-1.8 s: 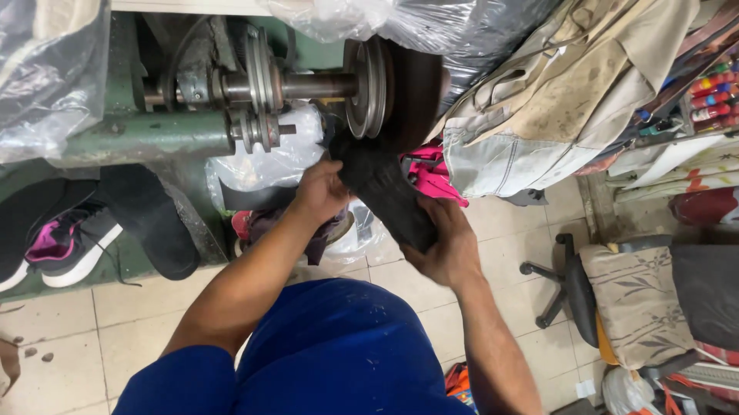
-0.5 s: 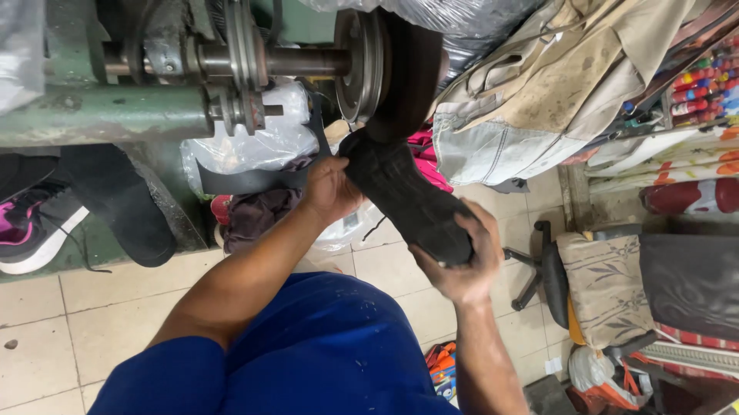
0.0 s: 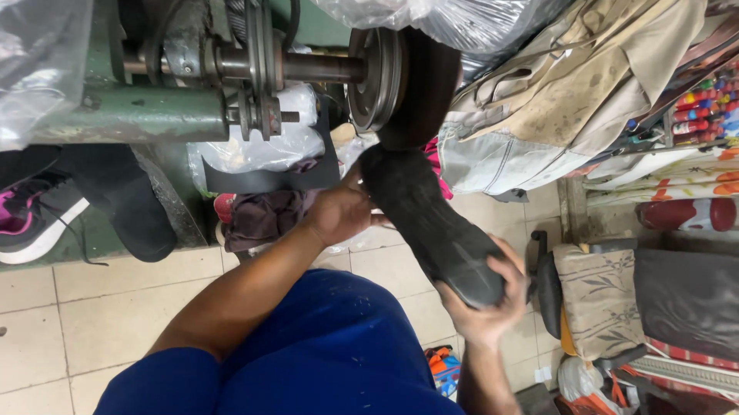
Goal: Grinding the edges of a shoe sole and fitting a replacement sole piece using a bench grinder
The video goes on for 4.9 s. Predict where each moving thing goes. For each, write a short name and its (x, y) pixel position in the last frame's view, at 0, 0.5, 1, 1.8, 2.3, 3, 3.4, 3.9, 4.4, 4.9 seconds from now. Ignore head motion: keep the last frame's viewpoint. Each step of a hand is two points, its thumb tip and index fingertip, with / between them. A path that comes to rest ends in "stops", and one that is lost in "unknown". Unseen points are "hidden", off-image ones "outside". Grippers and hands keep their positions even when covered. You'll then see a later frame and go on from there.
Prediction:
black sneaker with dark sole: (430, 225) (416, 167) (441, 252) (382, 192) (396, 240) (408, 211) (382, 228) (380, 202) (400, 178) (411, 222)
left hand: (363, 193)/(371, 155) (371, 139)/(371, 128) (355, 185)/(358, 161) (390, 192)/(378, 167) (408, 291)/(371, 217) (423, 244)/(389, 174) (393, 263)/(361, 201) (327, 199)/(339, 160) (340, 131)/(343, 138) (344, 183)/(357, 162)
right hand: (433, 278)/(484, 256) (408, 188)/(454, 178) (467, 304)/(528, 247) (399, 140)/(387, 133) (423, 179)/(409, 170) (424, 162)/(404, 144) (407, 160)/(396, 148) (436, 211)/(453, 176) (398, 214)/(456, 175) (405, 282)/(472, 250)

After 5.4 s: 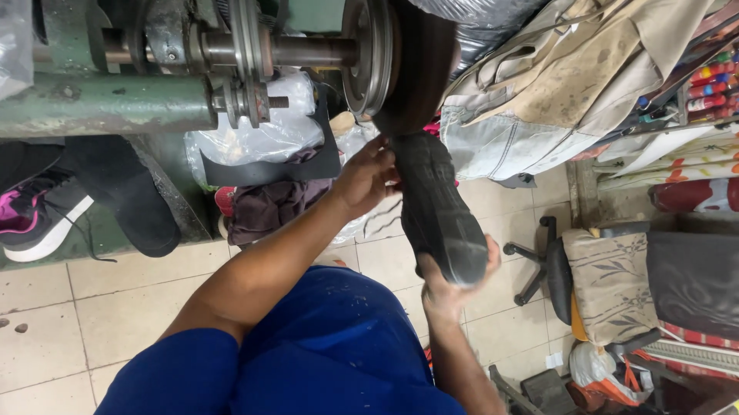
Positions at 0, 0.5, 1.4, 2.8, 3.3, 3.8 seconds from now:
black sneaker with dark sole: (436, 207) (409, 158) (410, 230) outside outside outside
left hand: (395, 153)/(396, 135) (364, 123)/(366, 123) (340, 180)/(361, 172) outside outside outside
right hand: (418, 255)/(488, 241) (390, 179)/(444, 164) (415, 316)/(478, 269) outside outside outside

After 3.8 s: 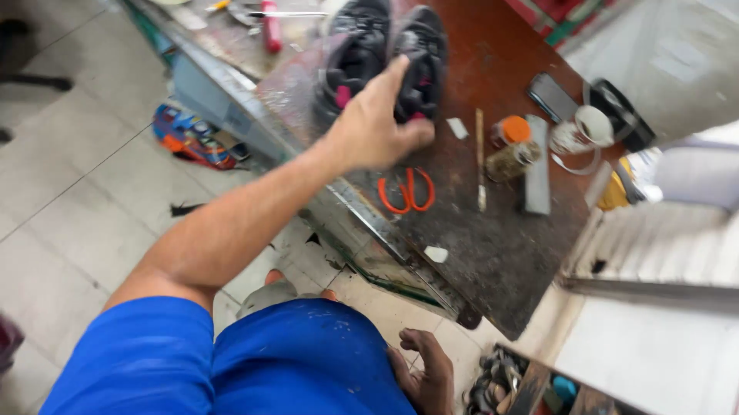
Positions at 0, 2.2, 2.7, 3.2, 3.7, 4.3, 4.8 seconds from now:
left hand: (427, 127)/(400, 61) outside outside outside outside outside outside

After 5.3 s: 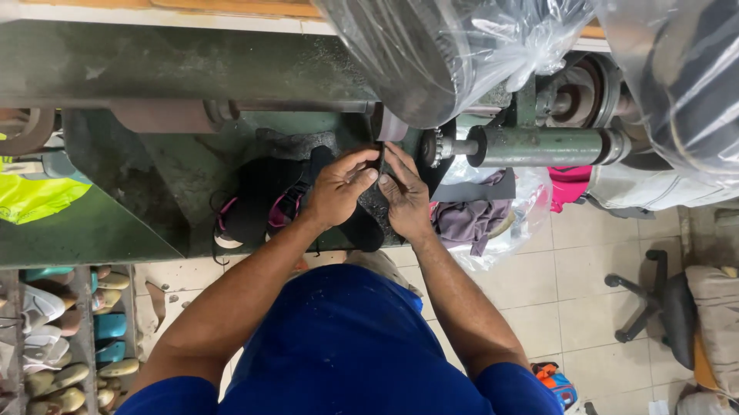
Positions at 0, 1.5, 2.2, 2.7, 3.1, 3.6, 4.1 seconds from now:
flat black rubber sole piece: (380, 179) (378, 179) (381, 181) (374, 186) (373, 195) (374, 199) (367, 196)
left hand: (378, 172)/(378, 152) (373, 164)/(371, 145) (379, 174)/(377, 151) (379, 147)/(377, 131) (378, 156)/(377, 139) (376, 164)/(377, 144) (378, 140)/(378, 131)
right hand: (380, 174)/(387, 147) (383, 166)/(386, 145) (385, 175)/(390, 148) (383, 147)/(376, 141) (385, 156)/(385, 140) (385, 165)/(389, 144) (381, 144)/(375, 139)

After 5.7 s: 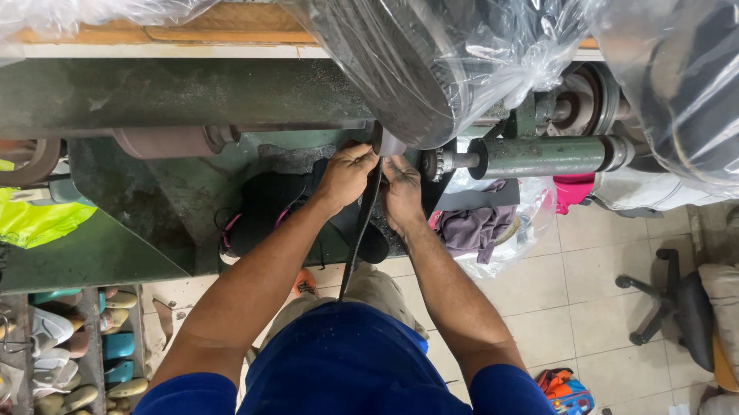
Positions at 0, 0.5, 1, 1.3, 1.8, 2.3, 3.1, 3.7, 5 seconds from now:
flat black rubber sole piece: (364, 217) (364, 229) (366, 228) (365, 234) (369, 227) (365, 247) (372, 238) (361, 227) (331, 200)
left hand: (378, 151)/(381, 144) (378, 178)/(380, 156) (376, 171)/(375, 151) (372, 156)/(375, 142) (373, 152)/(378, 142) (376, 185)/(377, 161) (374, 158)/(373, 142) (368, 200)/(376, 170) (336, 164)/(321, 152)
right hand: (377, 152)/(377, 137) (383, 180)/(389, 156) (382, 177)/(388, 155) (380, 160)/(378, 142) (383, 149)/(375, 140) (384, 183)/(387, 157) (385, 156)/(380, 142) (370, 197)/(388, 168) (362, 183)/(362, 149)

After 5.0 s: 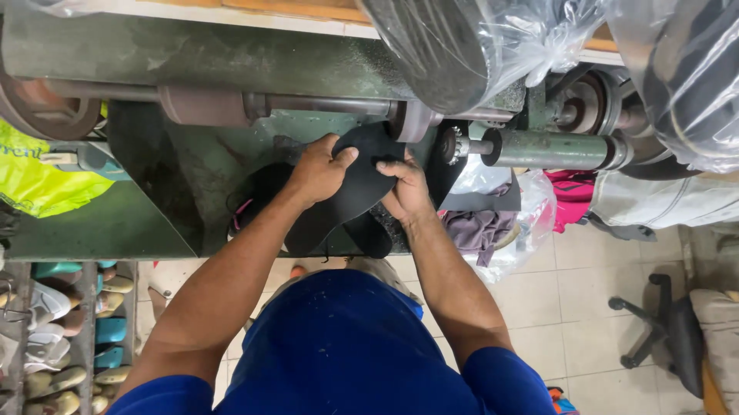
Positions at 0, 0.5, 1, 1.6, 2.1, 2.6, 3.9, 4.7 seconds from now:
flat black rubber sole piece: (346, 184) (356, 186) (362, 195) (375, 193) (410, 206) (423, 204) (411, 295) (386, 253)
left hand: (354, 150)/(340, 139) (354, 157)/(339, 145) (360, 169)/(351, 156) (359, 174)/(356, 177) (324, 134)/(387, 125) (338, 122)/(404, 115) (304, 251)/(303, 244) (363, 231)/(358, 210)
right hand: (378, 170)/(380, 137) (375, 180)/(380, 138) (381, 188)/(385, 142) (391, 211)/(407, 161) (431, 218)/(443, 191) (439, 212)/(454, 185) (421, 295)/(421, 271) (380, 292)/(401, 244)

